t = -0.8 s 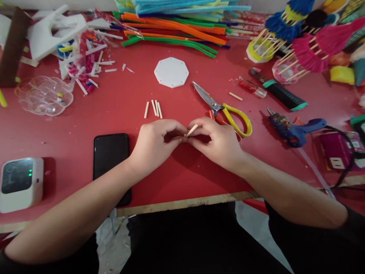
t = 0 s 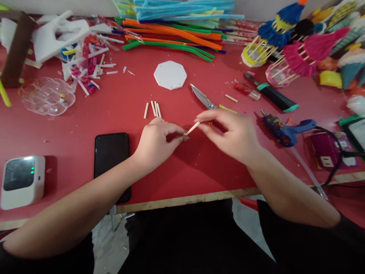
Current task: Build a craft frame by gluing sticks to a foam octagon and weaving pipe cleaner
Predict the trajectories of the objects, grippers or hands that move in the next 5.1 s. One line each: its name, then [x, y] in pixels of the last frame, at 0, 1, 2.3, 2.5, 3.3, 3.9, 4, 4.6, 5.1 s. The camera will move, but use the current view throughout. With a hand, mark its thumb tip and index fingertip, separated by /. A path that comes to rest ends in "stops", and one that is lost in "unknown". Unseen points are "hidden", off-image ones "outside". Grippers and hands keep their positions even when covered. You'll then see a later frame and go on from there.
scissors with yellow and orange handles: [213, 109] [239, 143] [238, 154] [239, 153] [242, 153] [241, 154] [240, 154] [236, 156] [237, 117]
long wooden stick: [192, 129] [178, 127] [185, 136] [185, 135] [187, 137] [187, 136] [186, 136] [189, 132] [210, 59]
short wooden stick piece: [185, 135] [177, 145] [181, 154] [181, 153] [181, 155] [182, 155] [182, 155] [181, 153] hidden
left hand: [183, 137]/[186, 137] [187, 151]/[180, 149] [191, 161]/[183, 157] [192, 161]/[183, 158] [192, 163]/[185, 158] [191, 162]/[185, 158] [191, 162]/[184, 158] [191, 162]/[183, 157] [162, 131]/[165, 128]
right hand: [204, 125]/[198, 119] [233, 158]/[247, 152] [239, 173]/[263, 165] [238, 173]/[264, 164] [242, 171]/[268, 163] [242, 171]/[269, 164] [241, 173]/[271, 164] [235, 160]/[246, 166] [221, 133]/[252, 137]

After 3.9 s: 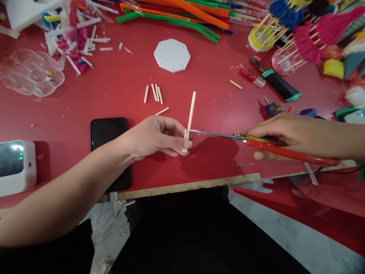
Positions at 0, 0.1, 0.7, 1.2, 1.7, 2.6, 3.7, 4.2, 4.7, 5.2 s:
scissors with yellow and orange handles: [245, 139] [245, 139] [239, 143] [244, 100] [218, 103] [211, 117] [205, 118] [204, 120] [205, 120] [203, 116]
long wooden stick: [190, 120] [190, 120] [194, 115] [219, 32] [179, 56] [189, 89] [197, 94] [204, 101] [204, 103] [198, 93]
left hand: [194, 147]/[187, 143] [194, 147]/[187, 143] [195, 147]/[186, 142] [162, 117]/[166, 114] [171, 102]/[163, 92] [171, 108]/[166, 109] [169, 110]/[174, 114] [168, 115]/[178, 119] [172, 118]/[181, 121] [174, 112]/[178, 116]
right hand: [245, 156]/[271, 150] [245, 157]/[272, 149] [236, 147]/[246, 153] [225, 118]/[255, 123] [212, 110]/[231, 114] [210, 121]/[220, 121] [202, 125]/[210, 123] [205, 125]/[203, 118] [206, 119]/[205, 120] [206, 121]/[209, 120]

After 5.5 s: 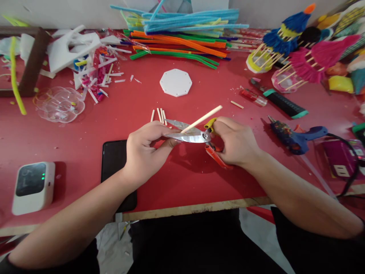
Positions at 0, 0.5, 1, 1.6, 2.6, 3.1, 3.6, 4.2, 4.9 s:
scissors with yellow and orange handles: [208, 137] [207, 137] [208, 137] [207, 140] [206, 137] [206, 137] [207, 140] [210, 128] [211, 122]
long wooden stick: [200, 120] [200, 120] [201, 123] [201, 120] [195, 119] [197, 120] [197, 121] [228, 69] [228, 69]
left hand: [178, 138]/[182, 141] [177, 137]/[181, 140] [175, 138]/[183, 141] [176, 138]/[182, 143] [177, 137]/[179, 142] [174, 138]/[181, 140] [177, 139]/[182, 144] [179, 133]/[179, 133] [174, 132]/[176, 124]
right hand: [209, 143]/[213, 140] [207, 143]/[211, 139] [209, 141]/[214, 140] [209, 147]/[214, 145] [204, 143]/[208, 138] [205, 142]/[208, 137] [210, 145]/[214, 144] [210, 137]/[219, 141] [202, 133]/[213, 135]

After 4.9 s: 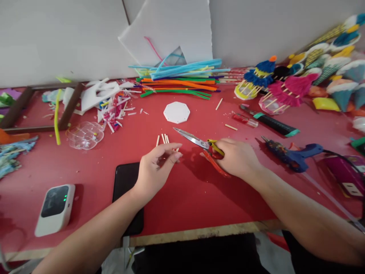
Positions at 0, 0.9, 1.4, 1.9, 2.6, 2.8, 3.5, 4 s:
long wooden stick: [219, 104] [219, 104] [199, 116] [186, 152] [195, 146] [202, 145] [185, 153] [182, 155]
short wooden stick piece: [177, 151] [173, 156] [171, 149] [180, 158] stops
left hand: [178, 155]/[179, 147] [178, 157]/[177, 155] [175, 150]/[174, 144] [182, 160]/[180, 159] [182, 157]/[178, 154] [181, 159]/[179, 157] [177, 159]/[180, 157] [178, 160]/[181, 159]
right hand: [204, 153]/[215, 155] [220, 117]/[212, 116] [197, 121]/[196, 118] [185, 149]/[185, 141] [193, 146]/[190, 134] [196, 144]/[192, 137] [184, 156]/[182, 158] [184, 160]/[181, 159]

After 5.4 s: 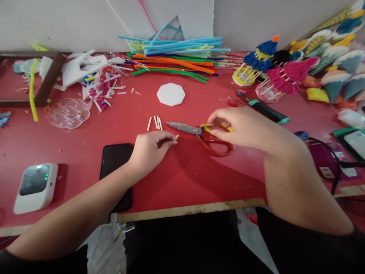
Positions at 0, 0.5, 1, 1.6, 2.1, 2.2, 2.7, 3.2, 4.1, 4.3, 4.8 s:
scissors with yellow and orange handles: [202, 132] [206, 133] [237, 153] [232, 157] [233, 163] [232, 163] [231, 164] [229, 166] [209, 125] [209, 126] [202, 135]
long wooden stick: [176, 138] [175, 139] [180, 150] [181, 152] [182, 158] [182, 157] [182, 157] [181, 158] [176, 96] [174, 101] [163, 117]
short wooden stick piece: [174, 140] [173, 144] [177, 156] [178, 157] [179, 163] [178, 163] [179, 162] [177, 163] [160, 130] [160, 131] hidden
left hand: [173, 142]/[176, 142] [177, 144]/[175, 146] [185, 158]/[180, 159] [184, 158]/[181, 160] [186, 163]/[183, 165] [186, 163]/[183, 164] [185, 162]/[183, 164] [185, 164]/[181, 165] [156, 134]/[162, 134] [154, 128]/[162, 126] [161, 127]/[160, 128]
right hand: [212, 132]/[208, 129] [221, 144]/[220, 139] [234, 174]/[252, 162] [227, 176]/[247, 163] [230, 183]/[247, 173] [229, 184]/[247, 173] [225, 183]/[247, 174] [220, 179]/[241, 181] [195, 137]/[218, 138] [195, 136]/[219, 137] [196, 143]/[213, 143]

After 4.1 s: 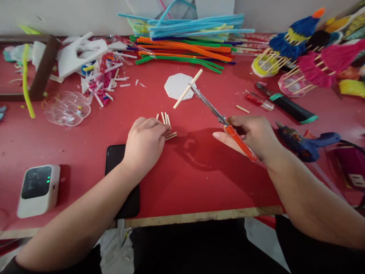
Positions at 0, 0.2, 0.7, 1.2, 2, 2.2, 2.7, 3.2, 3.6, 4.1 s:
scissors with yellow and orange handles: [226, 124] [225, 125] [216, 134] [217, 139] [213, 143] [214, 144] [211, 143] stops
long wooden stick: [188, 88] [185, 95] [173, 114] [184, 125] [191, 136] [192, 136] [190, 132] [185, 134] [187, 137] [189, 137]
left hand: [163, 133]/[170, 132] [162, 126]/[171, 124] [170, 126]/[169, 127] [173, 135]/[175, 139] [174, 143]/[182, 145] [174, 143]/[181, 146] [184, 144]/[183, 145] [177, 139]/[179, 145] [173, 141]/[179, 144] [174, 141]/[183, 143]
right hand: [210, 138]/[235, 139] [209, 137]/[236, 138] [209, 143]/[229, 144] [207, 150]/[232, 146] [204, 152]/[220, 147] [205, 152]/[221, 150] [211, 153]/[217, 150] [208, 149]/[213, 145] [210, 149]/[214, 146] [213, 147]/[216, 144]

